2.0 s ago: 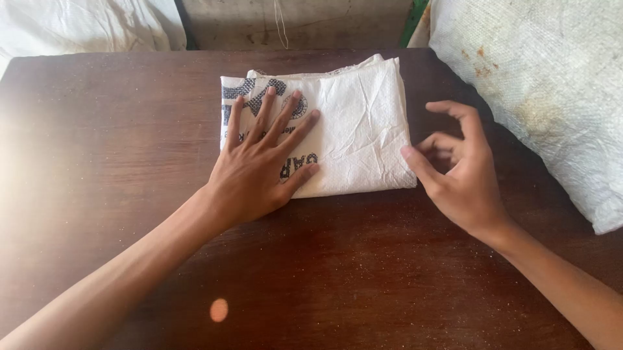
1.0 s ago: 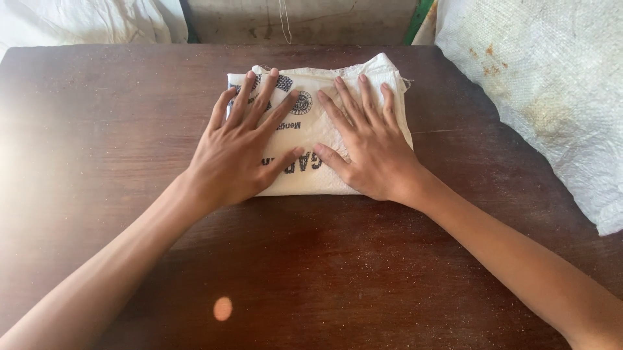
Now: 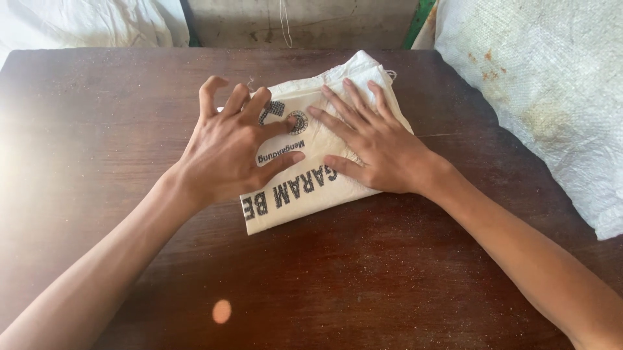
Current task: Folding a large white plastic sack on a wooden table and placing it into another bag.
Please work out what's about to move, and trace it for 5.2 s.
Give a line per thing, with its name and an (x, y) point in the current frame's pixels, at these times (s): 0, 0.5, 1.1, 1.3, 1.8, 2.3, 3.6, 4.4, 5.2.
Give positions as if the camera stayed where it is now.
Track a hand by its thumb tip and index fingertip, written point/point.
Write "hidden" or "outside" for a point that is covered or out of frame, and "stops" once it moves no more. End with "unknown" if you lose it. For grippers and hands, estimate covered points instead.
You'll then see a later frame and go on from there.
folded white sack with dark print: (316, 144) (322, 147) (322, 191) (320, 194) (317, 193) (312, 192) (316, 195) (314, 199) (314, 200)
left hand: (302, 163)/(292, 130) (295, 165)/(296, 123) (301, 229)/(292, 204) (306, 217)/(276, 221) (336, 214)/(341, 156) (336, 211)/(339, 151) (315, 192)/(328, 145) (301, 192)/(311, 135) (302, 192)/(309, 136)
right hand: (324, 162)/(310, 105) (327, 163)/(310, 111) (354, 255)/(323, 198) (356, 250)/(322, 201) (358, 258)/(335, 199) (357, 258)/(335, 196) (350, 184)/(347, 125) (351, 191)/(336, 139) (349, 190)/(333, 140)

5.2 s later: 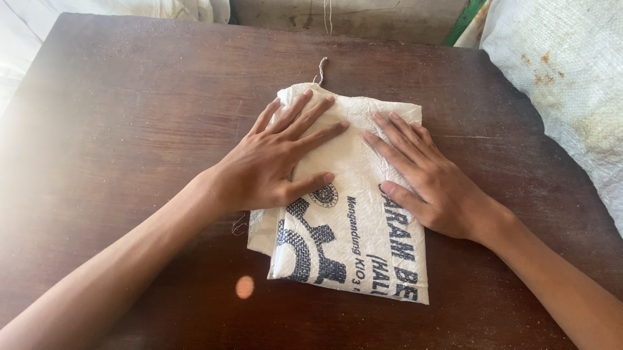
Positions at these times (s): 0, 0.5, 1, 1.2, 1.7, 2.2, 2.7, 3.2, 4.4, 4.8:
folded white sack with dark print: (343, 192) (343, 190) (344, 190) (345, 190) (344, 189) (346, 191) (347, 188) (347, 188) (347, 192) (359, 186)
left hand: (333, 183)/(344, 125) (330, 178)/(344, 123) (330, 177)/(346, 125) (330, 178)/(346, 126) (329, 178)/(345, 125) (330, 182)/(346, 127) (332, 181)/(349, 125) (332, 179)/(347, 123) (328, 173)/(343, 125) (312, 168)/(340, 149)
right hand: (382, 185)/(369, 131) (381, 184)/(371, 130) (369, 213)/(338, 175) (368, 215)/(337, 176) (368, 213)/(337, 176) (440, 174)/(389, 168) (426, 221)/(388, 194) (423, 227)/(387, 202) (408, 236)/(381, 206) (410, 231)/(399, 191)

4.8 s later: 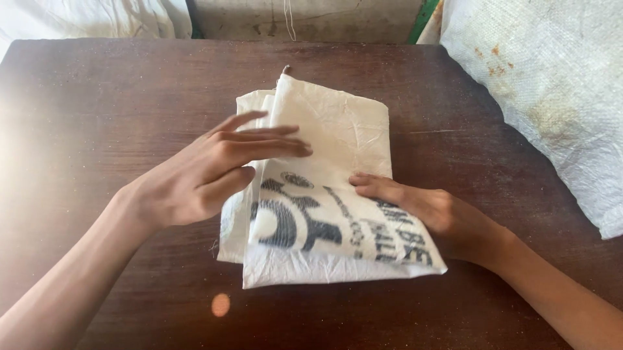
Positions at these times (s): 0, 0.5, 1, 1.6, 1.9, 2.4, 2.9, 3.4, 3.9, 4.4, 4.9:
folded white sack with dark print: (326, 187) (339, 161) (329, 189) (327, 194) (328, 187) (333, 165) (339, 148) (318, 146) (319, 150) stops
left hand: (269, 172)/(303, 152) (251, 264)/(287, 130) (285, 233)/(313, 175) (286, 244)/(314, 196) (264, 257)/(316, 202) (291, 202)/(291, 199) (305, 143)/(302, 144) (297, 140)/(294, 152) (335, 142)/(312, 91) (324, 139)/(302, 87) (320, 135)/(299, 96)
right hand: (377, 226)/(363, 189) (422, 195)/(407, 172) (385, 231)/(364, 194) (377, 225)/(357, 193) (382, 222)/(357, 191) (398, 204)/(384, 196) (420, 147)/(463, 81) (328, 142)/(320, 89) (329, 146)/(323, 101) (328, 146)/(328, 91) (332, 134)/(334, 70)

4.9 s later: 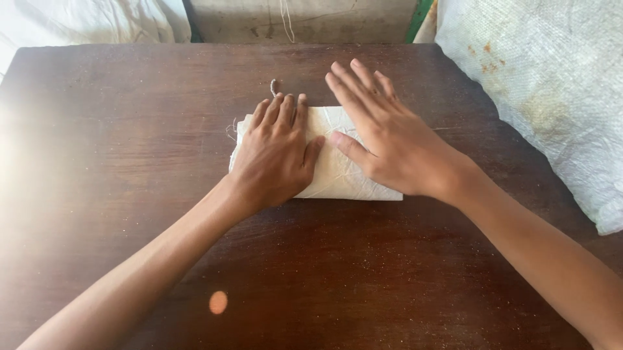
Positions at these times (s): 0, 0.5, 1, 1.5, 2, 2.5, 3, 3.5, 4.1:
folded white sack with dark print: (317, 154) (312, 155) (321, 156) (327, 152) (336, 161) (341, 166) (410, 193) (483, 218) (510, 217)
large stained woven storage sack: (549, 83) (549, 83) (549, 83) (549, 83) (549, 83) (549, 83) outside outside outside
left hand: (318, 135)/(297, 97) (315, 136)/(301, 96) (321, 138)/(308, 96) (344, 163)/(337, 111) (361, 208)/(347, 125) (371, 226)/(344, 133) (423, 266)/(405, 163) (494, 249)/(475, 187) (519, 229)/(500, 190)
right hand: (329, 134)/(331, 71) (328, 157)/(335, 105) (334, 155)/(340, 106) (342, 153)/(347, 107) (359, 174)/(361, 126) (477, 189)/(483, 165) (609, 180)/outside (569, 180)/(622, 155) (547, 222)/(619, 167)

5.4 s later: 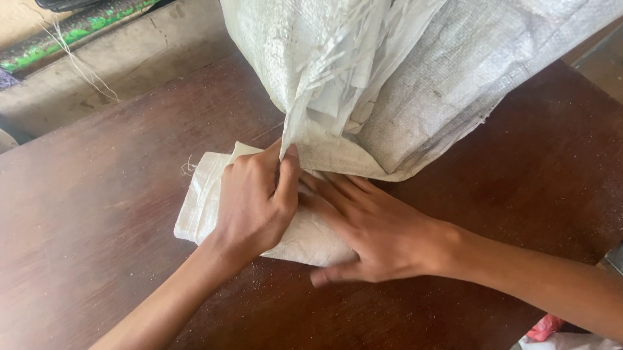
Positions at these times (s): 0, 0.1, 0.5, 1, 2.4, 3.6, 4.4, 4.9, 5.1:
folded white sack with dark print: (273, 206) (270, 210) (273, 233) (268, 231) (514, 143) (438, 124) (417, 123) (393, 127) (393, 125)
large stained woven storage sack: (385, 68) (382, 69) (378, 58) (378, 58) (378, 58) (387, 64) (351, 66) (316, 68) (299, 75)
left hand: (290, 151)/(292, 174) (289, 147)/(291, 175) (308, 179)/(299, 201) (267, 327)/(284, 242) (447, 137)/(417, 172) (329, 127)/(362, 78) (238, 31)/(254, 11) (213, 69)/(239, 65) (216, 72)/(236, 78)
right hand: (318, 268)/(303, 186) (330, 300)/(300, 198) (329, 286)/(302, 245) (335, 284)/(320, 250) (535, 161)/(535, 161) (446, 92)/outside (430, 52)/outside (379, 52)/outside (405, 139)/(458, 36)

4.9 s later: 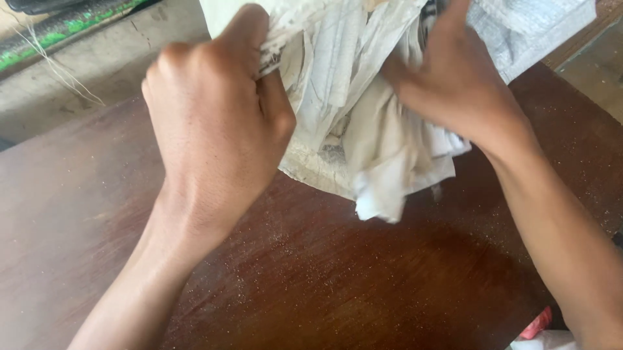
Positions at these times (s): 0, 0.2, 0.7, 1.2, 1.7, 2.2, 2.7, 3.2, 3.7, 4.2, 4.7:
folded white sack with dark print: (401, 126) (402, 124) (394, 137) (398, 123) (396, 119) (396, 114) (395, 98) (400, 99) (393, 90) (403, 78) (421, 57)
large stained woven storage sack: (360, 58) (350, 63) (350, 76) (352, 75) (366, 65) (370, 60) (367, 70) (368, 52) (367, 63) (368, 62) (358, 34)
left hand: (232, 69)/(258, 65) (234, 73)/(255, 78) (246, 72)/(264, 73) (260, 72)/(284, 84) (323, 131)/(225, 101) (340, 152)/(340, 155) (338, 189)/(332, 199) (347, 178)/(338, 205) (350, 179)/(350, 196) (367, 178)/(363, 202) (399, 139)/(394, 168)
right hand: (384, 54)/outside (411, 138)/(458, 39) (383, 112)/(421, 27) (378, 70)/(369, 48) (389, 115)/outside (380, 91)/outside (383, 37)/(383, 21) (370, 158)/(428, 18) (373, 121)/(402, 30) (366, 67)/(396, 14) (443, 115)/outside

